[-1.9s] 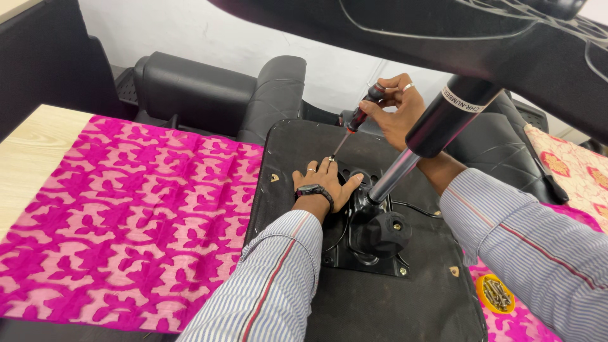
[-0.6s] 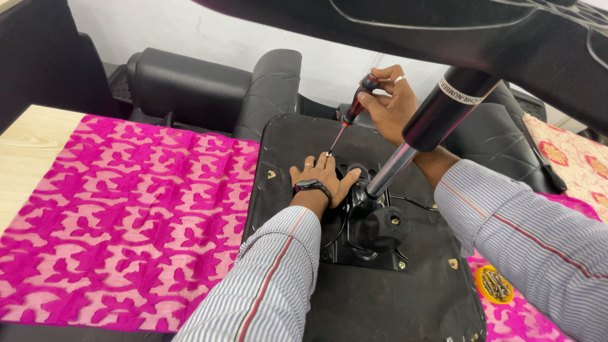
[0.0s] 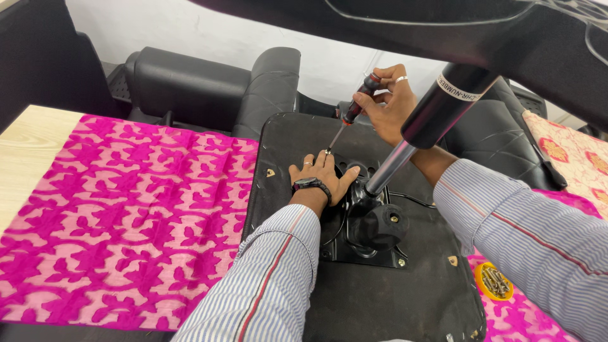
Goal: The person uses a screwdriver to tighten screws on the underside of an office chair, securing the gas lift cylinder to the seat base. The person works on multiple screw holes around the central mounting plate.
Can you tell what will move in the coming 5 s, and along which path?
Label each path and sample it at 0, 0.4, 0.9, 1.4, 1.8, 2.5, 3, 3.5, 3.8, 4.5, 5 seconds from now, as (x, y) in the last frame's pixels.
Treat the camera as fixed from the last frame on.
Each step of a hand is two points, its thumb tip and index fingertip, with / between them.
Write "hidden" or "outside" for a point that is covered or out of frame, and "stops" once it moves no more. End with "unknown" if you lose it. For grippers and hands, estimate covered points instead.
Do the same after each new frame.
right hand: (359, 96)/(375, 76) (363, 91)/(377, 74) (361, 90)/(377, 73) (361, 88)/(375, 71) (359, 91)/(373, 70) (358, 94)/(371, 69) (356, 95)/(365, 69) (358, 93)/(365, 68) (356, 94)/(362, 74) (357, 96)/(368, 77) (358, 98)/(367, 79)

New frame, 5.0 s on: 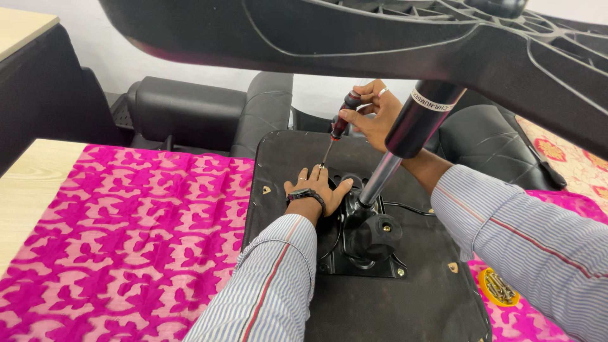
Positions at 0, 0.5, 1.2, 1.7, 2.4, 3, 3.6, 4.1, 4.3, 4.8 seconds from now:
left hand: (350, 181)/(323, 169) (350, 181)/(325, 170) (351, 180)/(325, 169) (351, 180)/(325, 168) (350, 179)/(325, 168) (346, 131)/(336, 127) (340, 145)/(330, 133) stops
right hand: (345, 112)/(353, 94) (349, 106)/(356, 92) (352, 110)/(362, 89) (347, 109)/(359, 91) (341, 105)/(349, 88) (341, 118)/(346, 106) (338, 131)/(339, 117) (341, 135)/(342, 120) (336, 133)/(335, 122) (338, 129)/(334, 115)

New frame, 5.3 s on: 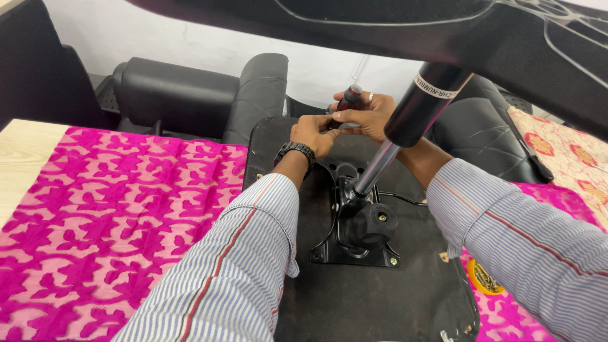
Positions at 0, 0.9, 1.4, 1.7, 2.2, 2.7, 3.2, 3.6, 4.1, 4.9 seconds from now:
right hand: (337, 113)/(334, 99) (338, 112)/(336, 95) (339, 116)/(339, 103) (338, 117)/(342, 106) (338, 112)/(344, 95) (339, 108)/(346, 93) (341, 107)/(348, 91) (342, 106)/(349, 92) (340, 107)/(347, 94) (341, 106)/(344, 96)

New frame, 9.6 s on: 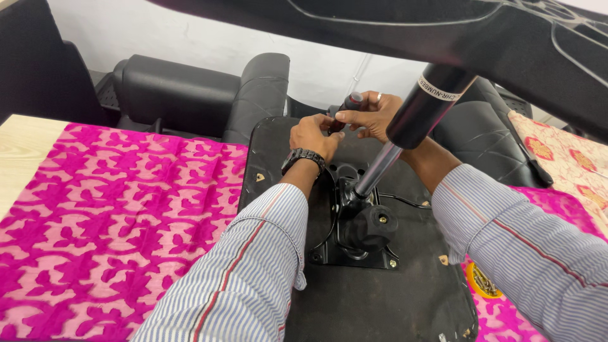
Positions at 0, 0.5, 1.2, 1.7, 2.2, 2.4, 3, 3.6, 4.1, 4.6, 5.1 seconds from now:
right hand: (342, 116)/(348, 109) (340, 110)/(343, 103) (340, 113)/(342, 99) (340, 110)/(342, 98) (342, 105)/(345, 89) (339, 106)/(346, 90) (341, 108)/(344, 95) (339, 108)/(340, 99) (342, 110)/(342, 100) (344, 105)/(341, 94) (337, 107)/(339, 90)

